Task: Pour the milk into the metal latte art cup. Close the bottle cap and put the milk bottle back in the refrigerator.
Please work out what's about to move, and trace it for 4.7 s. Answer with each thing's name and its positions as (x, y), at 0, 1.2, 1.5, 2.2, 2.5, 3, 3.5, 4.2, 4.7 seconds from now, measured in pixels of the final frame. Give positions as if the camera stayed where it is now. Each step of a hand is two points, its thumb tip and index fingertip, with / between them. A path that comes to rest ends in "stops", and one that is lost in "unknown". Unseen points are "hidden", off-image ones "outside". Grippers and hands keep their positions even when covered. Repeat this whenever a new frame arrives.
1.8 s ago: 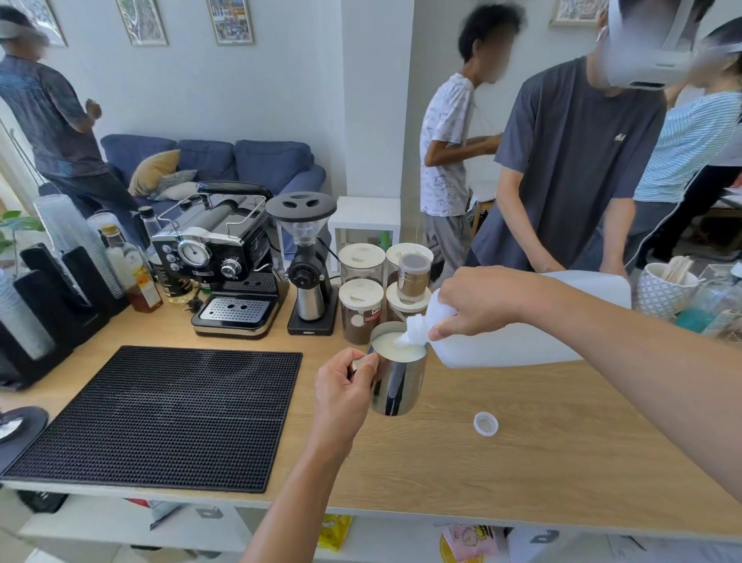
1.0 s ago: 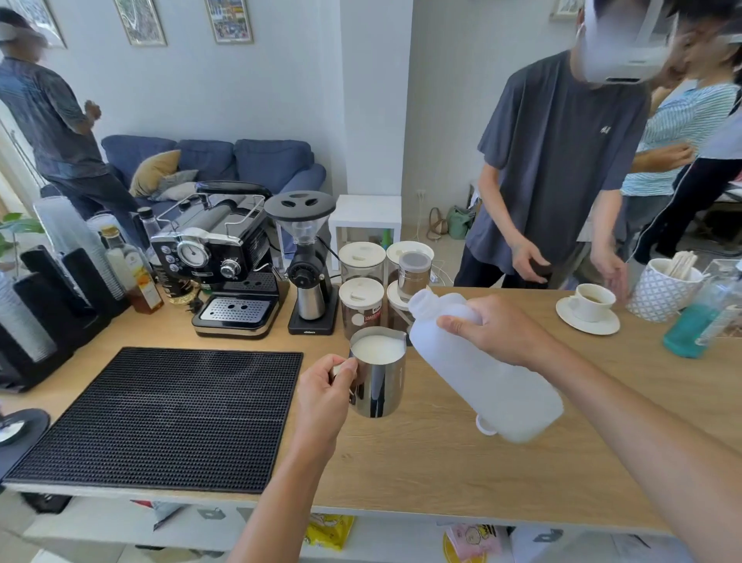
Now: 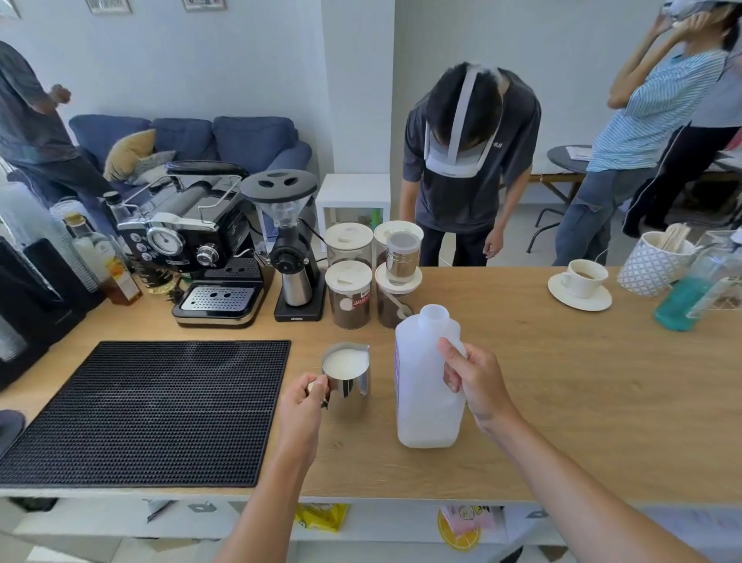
white bottle cap: (483, 409) (483, 409) (483, 409) (483, 409) (485, 403) (475, 401) (447, 289) hidden hidden
left hand: (322, 378)/(334, 389) (316, 384)/(327, 395) (316, 384)/(326, 390) (411, 390)/(372, 317) (430, 403)/(394, 317) (424, 393)/(403, 322) stops
right hand: (438, 340)/(461, 376) (431, 346)/(449, 378) (432, 351)/(447, 386) (484, 356)/(487, 359) (478, 397)/(479, 372) (478, 397)/(465, 397) (438, 303)/(448, 290) (396, 333)/(438, 317) (419, 338)/(414, 320)

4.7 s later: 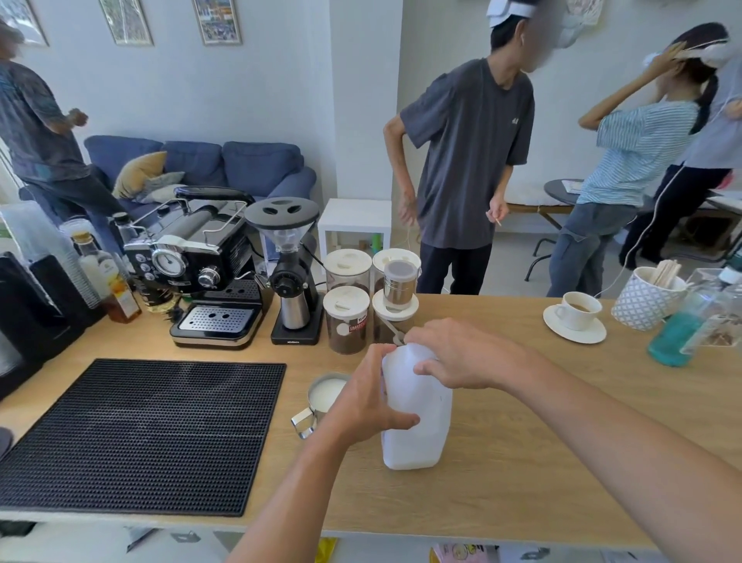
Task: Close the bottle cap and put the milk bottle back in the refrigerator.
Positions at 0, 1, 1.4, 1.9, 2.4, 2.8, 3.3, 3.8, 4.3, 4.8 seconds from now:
white plastic milk bottle: (417, 407) (419, 403) (429, 408) (539, 430) outside hidden hidden hidden hidden hidden
white bottle cap: hidden (424, 346) (430, 343) (572, 351) outside hidden hidden hidden hidden hidden
left hand: (418, 418)/(399, 356) (421, 418)/(406, 350) (435, 419)/(417, 353) (555, 441)/(536, 352) outside unknown
right hand: (411, 367)/(408, 349) (447, 375)/(437, 409) (460, 370)/(454, 403) (607, 398)/(586, 433) outside unknown

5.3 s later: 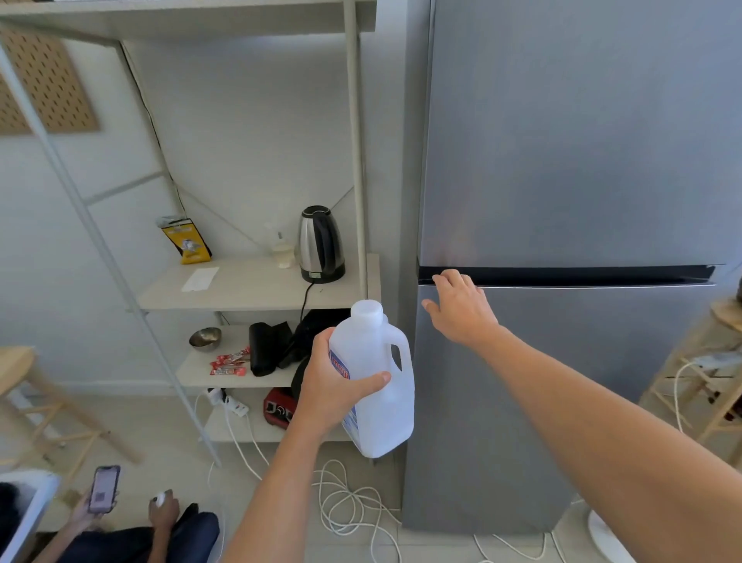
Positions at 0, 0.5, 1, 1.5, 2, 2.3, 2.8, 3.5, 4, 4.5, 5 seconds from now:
white plastic milk bottle: (373, 382) (378, 366) (371, 369) (371, 374) (432, 394) (449, 402) (482, 420) (549, 446) (551, 498) (579, 534) outside
white bottle cap: (366, 309) (372, 302) (367, 306) (370, 311) (436, 324) (459, 330) (493, 347) (566, 370) (574, 437) (583, 513) outside
gray lower refrigerator door: (533, 412) (533, 402) (532, 405) (532, 423) (549, 456) (555, 461) (594, 491) (680, 547) outside stops
left hand: (387, 377)/(347, 332) (390, 364)/(354, 322) (384, 366)/(350, 326) (386, 369)/(352, 329) (450, 393)/(413, 340) (468, 399)/(433, 343) (499, 420)/(466, 360) (569, 450)/(533, 377) (563, 509)/(540, 436) (564, 559)/(572, 494) outside/(614, 537)
right hand: (427, 298)/(438, 279) (428, 291)/(440, 280) (436, 289)/(441, 282) (448, 341)/(467, 337) (491, 374)/(495, 365) (533, 405)/(544, 402) (626, 433)/(642, 399) (662, 452)/(679, 424) (581, 491)/(586, 491) (584, 557)/outside outside

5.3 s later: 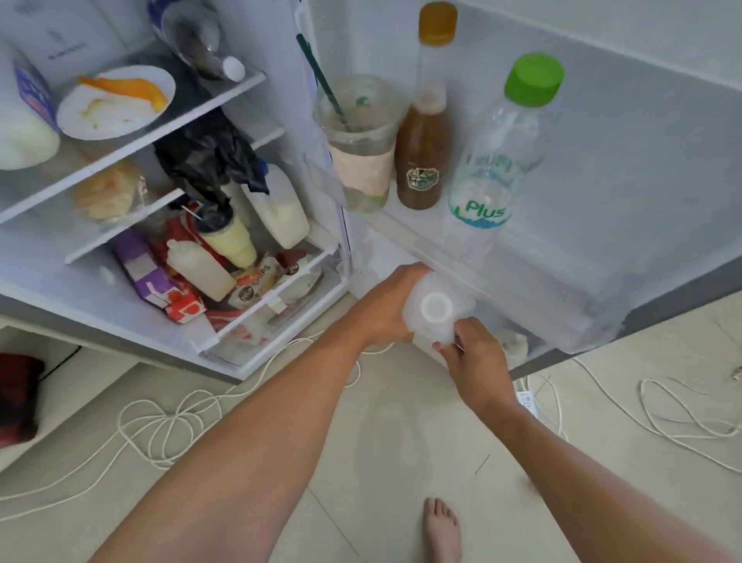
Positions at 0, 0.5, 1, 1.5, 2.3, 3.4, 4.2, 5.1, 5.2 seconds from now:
white plastic milk bottle: (437, 310) (463, 299) (466, 298) (468, 305) (468, 305) hidden hidden hidden hidden
white bottle cap: (436, 308) (470, 284) (471, 280) hidden hidden hidden hidden hidden hidden
gray lower refrigerator door: (545, 163) (545, 163) (545, 163) (545, 163) (559, 131) (549, 221) (59, 291) (39, 147) (44, 119)
left hand: (413, 338)/(427, 271) (437, 315)/(452, 273) (439, 311)/(453, 288) (416, 345)/(407, 284) (423, 30)/outside unknown
right hand: (443, 343)/(457, 348) (462, 322)/(478, 327) (466, 317)/(477, 318) (525, 325)/(521, 331) unknown

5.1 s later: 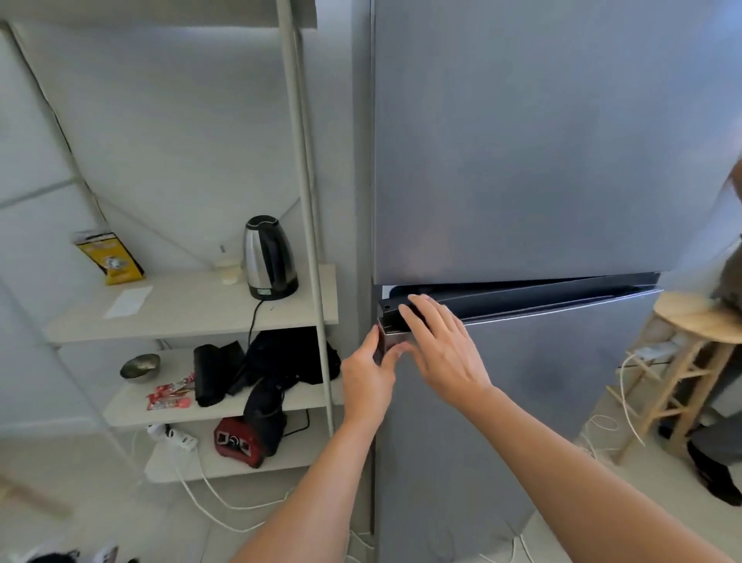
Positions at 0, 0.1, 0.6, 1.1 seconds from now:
gray lower refrigerator door: (501, 424) (505, 415) (504, 402) (498, 403)
left hand: (401, 342)/(378, 323) (395, 338)/(384, 323) (385, 316)/(384, 312) (368, 333)/(357, 320)
right hand: (409, 340)/(410, 308) (409, 336)/(406, 307) (420, 319)/(407, 297) (410, 321)/(406, 298)

